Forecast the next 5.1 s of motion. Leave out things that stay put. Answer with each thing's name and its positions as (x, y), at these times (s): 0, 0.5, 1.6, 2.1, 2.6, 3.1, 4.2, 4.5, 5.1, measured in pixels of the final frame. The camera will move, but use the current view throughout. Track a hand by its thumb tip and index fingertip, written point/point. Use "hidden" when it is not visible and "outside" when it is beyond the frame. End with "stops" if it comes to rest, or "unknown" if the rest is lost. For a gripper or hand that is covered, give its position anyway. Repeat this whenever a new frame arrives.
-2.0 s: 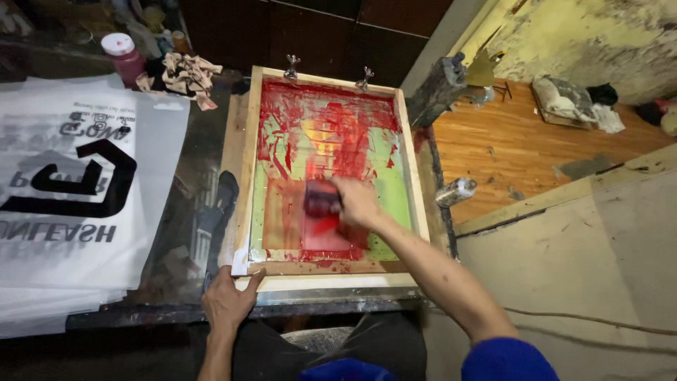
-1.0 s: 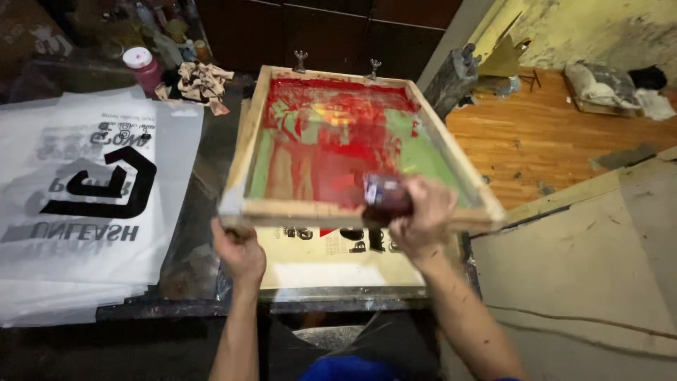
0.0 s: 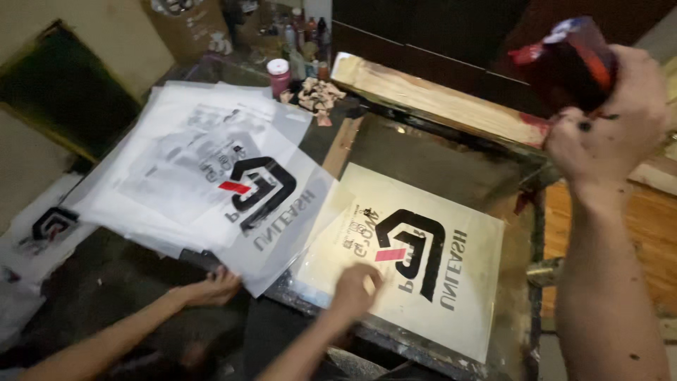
wooden screen printing frame: (465, 111) (471, 110) (487, 107) (486, 105) (492, 105) (491, 107) (427, 190) (411, 205) (410, 202)
ink-stained squeegee: (566, 66) (577, 49) (575, 71) (581, 79) (575, 76) (580, 71) (433, 253) (412, 199) (387, 261)
translucent printed plastic bag: (225, 160) (225, 160) (385, 255) (415, 247) (418, 246) (418, 245) (396, 271) stops
left hand: (367, 286)/(375, 286) (305, 286)/(306, 273) (399, 291)/(390, 254) (395, 297)/(373, 261) (398, 297)/(375, 260) (397, 296)/(374, 259) (327, 253)/(313, 242) (325, 277)/(303, 274) (325, 280)/(300, 277)
right hand: (575, 126)/(599, 65) (609, 100)/(602, 108) (580, 107)/(612, 86) (585, 98)/(617, 78) (585, 105)/(619, 93) (588, 106)/(618, 95) (450, 276)/(452, 251) (419, 222)/(424, 200) (407, 279)/(397, 254)

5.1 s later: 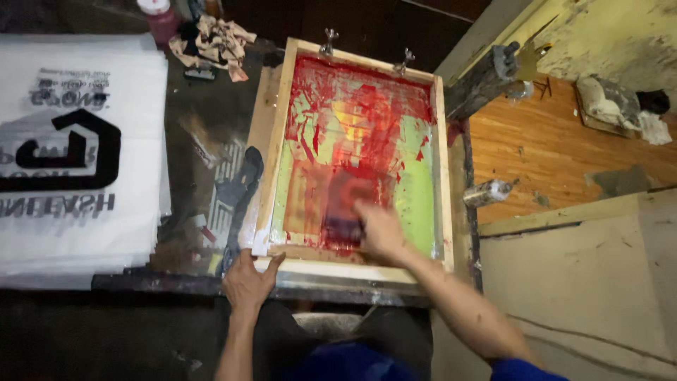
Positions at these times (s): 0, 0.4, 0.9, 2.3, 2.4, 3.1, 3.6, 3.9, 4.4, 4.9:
wooden screen printing frame: (355, 159) (359, 158) (391, 131) (439, 50) (442, 48) (443, 46) (444, 45) (446, 42) (442, 37) (439, 36)
ink-stained squeegee: (345, 224) (350, 157) (429, 186) outside outside outside (511, 12) (504, 3) outside outside
translucent printed plastic bag: (64, 153) (64, 153) (64, 153) (64, 153) (64, 153) (360, 234) (364, 212) stops
left hand: (284, 261)/(255, 263) (284, 257)/(256, 264) (284, 199)/(278, 202) (209, 240)/(183, 210) (170, 233)/(168, 214) (340, 246)/(315, 214) (338, 218)/(319, 185) (343, 207)/(326, 184) (374, 233)/(365, 201) (374, 232)/(366, 199)
right hand: (368, 238)/(354, 215) (360, 183)/(359, 153) (440, 208)/(448, 180) (528, 54)/outside (535, 45)/outside unknown

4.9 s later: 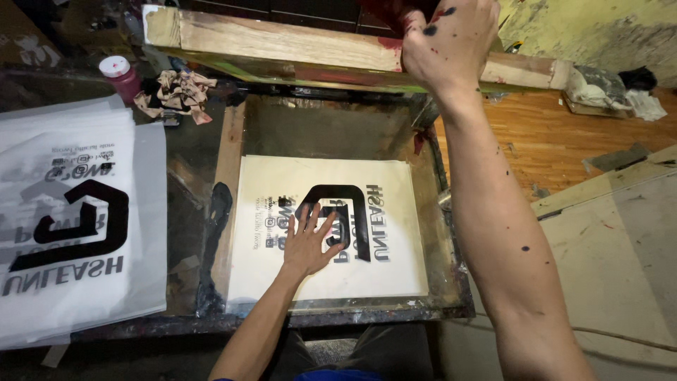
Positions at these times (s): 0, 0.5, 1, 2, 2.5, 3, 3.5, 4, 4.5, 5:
wooden screen printing frame: (347, 57) (321, 174) (315, 181) (322, 178) (334, 100) (333, 77) (334, 70) (336, 75) (360, 73) (356, 72)
ink-stained squeegee: (397, 13) (335, 226) (312, 234) (345, 252) (389, 48) (384, 7) outside (398, 8) (404, 27) (396, 20)
translucent printed plastic bag: (326, 228) (312, 292) (312, 292) (312, 292) (332, 226) (182, 226) (31, 242) (31, 242) hidden hidden
translucent printed plastic bag: (72, 228) (72, 228) (72, 228) (72, 228) (72, 228) (72, 228) (72, 228) (127, 234) (312, 248) (326, 231)
left hand: (345, 249)/(335, 218) (246, 273)/(232, 271) (253, 286)/(231, 291) (248, 278)/(230, 291) (260, 228)/(245, 216) (89, 191)/(66, 170) (210, 325)/(191, 317) (196, 272)/(198, 265) (308, 275)/(282, 247) (325, 258)/(298, 233)
right hand: (419, 26)/(443, 34) (355, 246)/(347, 223) (331, 248)/(323, 228) (362, 273)/(355, 245) (411, 108)/(419, 44) (407, 74)/outside (431, 41)/(438, 45) (419, 53)/(437, 5) (419, 60)/(432, 35) (418, 63)/(428, 10)

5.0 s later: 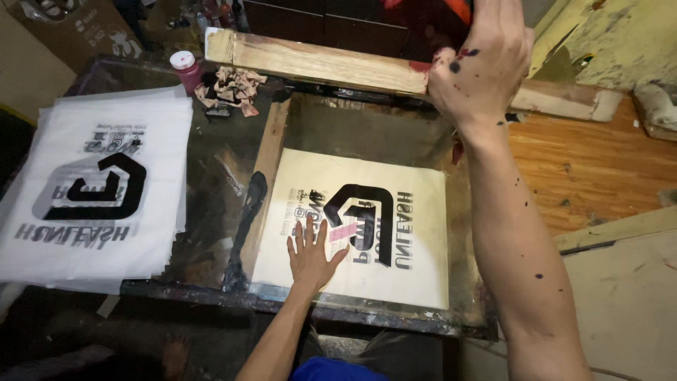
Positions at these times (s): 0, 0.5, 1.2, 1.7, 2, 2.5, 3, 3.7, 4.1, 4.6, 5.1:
wooden screen printing frame: (391, 72) (363, 155) (349, 175) (350, 181) (348, 158) (361, 88) (376, 68) (379, 64) (373, 56) (388, 59) (362, 52)
ink-stained squeegee: (436, 23) (382, 207) (331, 244) (342, 210) (387, 214) (434, 15) outside outside outside outside outside
translucent printed plastic bag: (351, 228) (347, 264) (347, 264) (347, 264) (347, 264) (340, 228) (114, 200) (114, 200) (114, 200) (114, 200) hidden
translucent printed plastic bag: (97, 190) (97, 190) (97, 190) (97, 190) (97, 190) (97, 190) (97, 190) (97, 190) (97, 190) (97, 190) (213, 222)
left hand: (347, 253)/(325, 226) (295, 249)/(270, 229) (285, 274)/(253, 274) (284, 277)/(251, 279) (277, 234)/(256, 229) (265, 218)/(267, 207) (279, 171)/(278, 183) (285, 280)/(277, 301) (283, 277)/(275, 298) (148, 260)/(124, 253) (278, 222)/(282, 215)
right hand: (455, 67)/(470, 14) (403, 214)/(401, 178) (350, 263)/(343, 239) (353, 232)/(351, 209) (403, 243)/(402, 213) (454, 81)/(456, 13) (463, 55)/(470, 0) (457, 11)/outside (463, 18)/outside outside (472, 15)/outside

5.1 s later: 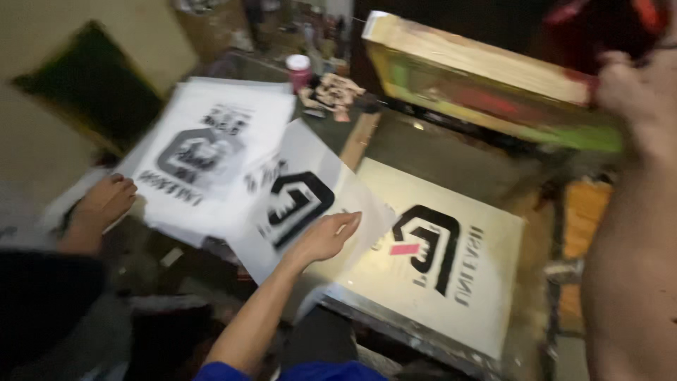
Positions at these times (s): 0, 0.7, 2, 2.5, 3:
wooden screen printing frame: (492, 93) (519, 97) (522, 96) (466, 158) (431, 204)
ink-stained squeegee: (603, 30) (599, 56) (605, 52) (544, 160) (399, 263)
translucent printed plastic bag: (301, 212) (422, 247) (417, 247) (421, 254) hidden
left hand: (354, 228)/(357, 222) (419, 256)/(411, 222) (408, 300)/(379, 252) (358, 256)/(346, 241) (338, 275)/(316, 265)
right hand: (625, 80)/(659, 10) (618, 86)/(642, 55) (615, 77)/(640, 53) (550, 201)/(566, 160) (414, 286)/(411, 262)

